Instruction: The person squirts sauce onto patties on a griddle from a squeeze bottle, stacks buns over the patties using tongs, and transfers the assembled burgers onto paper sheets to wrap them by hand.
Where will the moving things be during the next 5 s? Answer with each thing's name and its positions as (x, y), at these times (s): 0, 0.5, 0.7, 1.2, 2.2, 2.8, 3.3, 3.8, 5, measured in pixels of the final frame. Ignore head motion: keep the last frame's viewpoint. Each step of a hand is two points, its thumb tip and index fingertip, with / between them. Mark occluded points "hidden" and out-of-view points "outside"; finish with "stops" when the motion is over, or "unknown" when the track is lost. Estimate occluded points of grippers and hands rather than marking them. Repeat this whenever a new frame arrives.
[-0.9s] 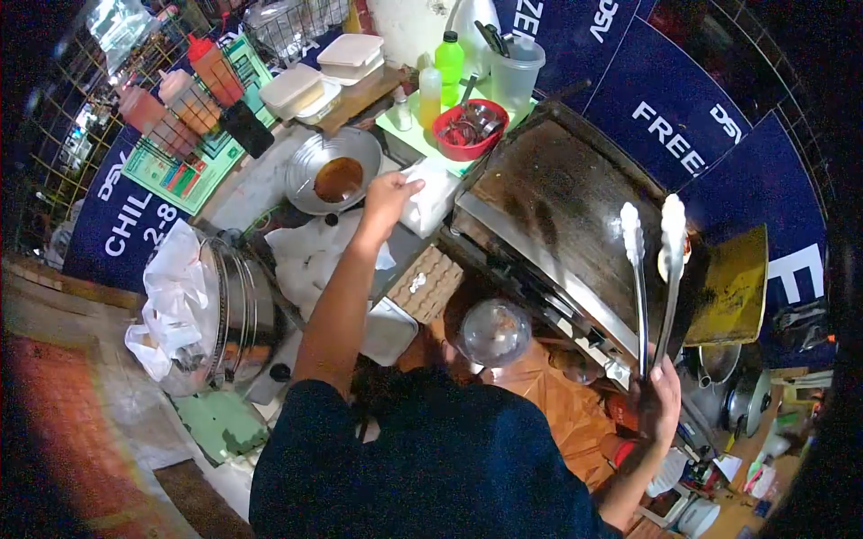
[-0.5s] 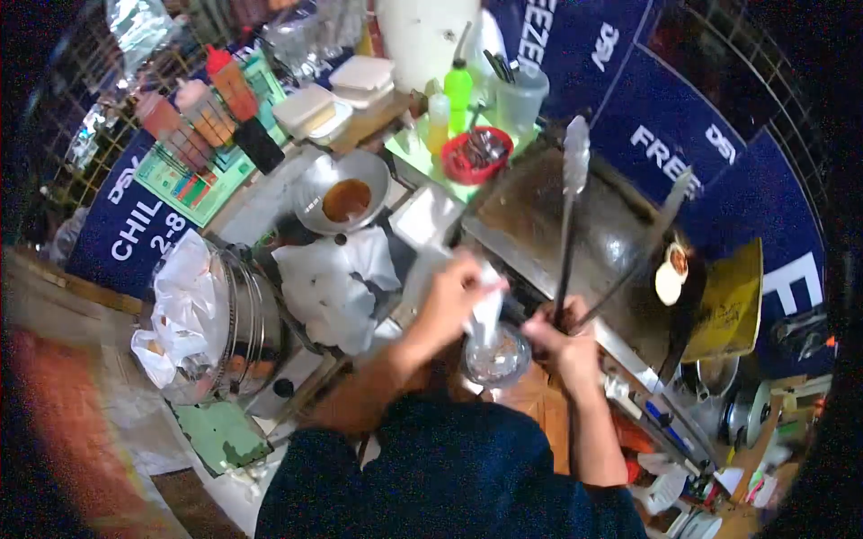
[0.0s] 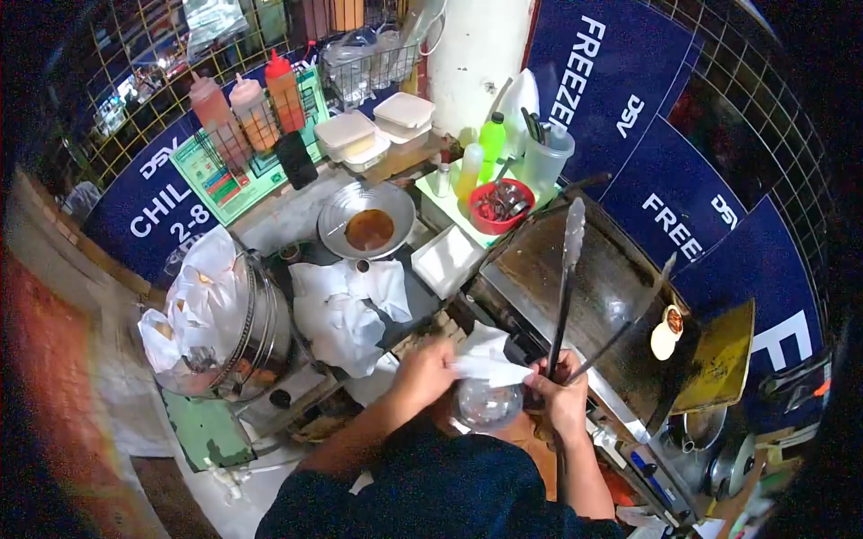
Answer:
metal tongs: (593, 310) (584, 354) (623, 370) (647, 413) (666, 379) (664, 360) (575, 371) (530, 392) (587, 291)
white paper wrapper: (488, 360) (432, 366) (430, 350) (443, 326) (398, 307) (424, 361) (484, 341) (460, 321) (421, 282)
top bun half: (662, 342) (662, 342) (662, 342) (662, 342) (684, 323) (678, 321) (568, 311) hidden hidden
bottom bun with sauced patty: (673, 321) (673, 321) (673, 321) (673, 321) (673, 321) (676, 326) (569, 327) hidden hidden
left hand: (456, 366)/(446, 360) (417, 335)/(419, 334) (418, 319)/(420, 319) (441, 292)/(446, 290) (388, 298)/(388, 285) (424, 342)/(422, 336) (488, 313)/(483, 314) (499, 357)/(510, 345) (433, 299)/(430, 280)
right hand: (527, 377)/(545, 366) (552, 403)/(560, 396) (613, 412)/(587, 404) (634, 444)/(625, 447) (662, 396)/(653, 399) (658, 374)/(651, 376) (576, 437)/(581, 415) (562, 427)/(567, 414) (621, 347)/(621, 336)

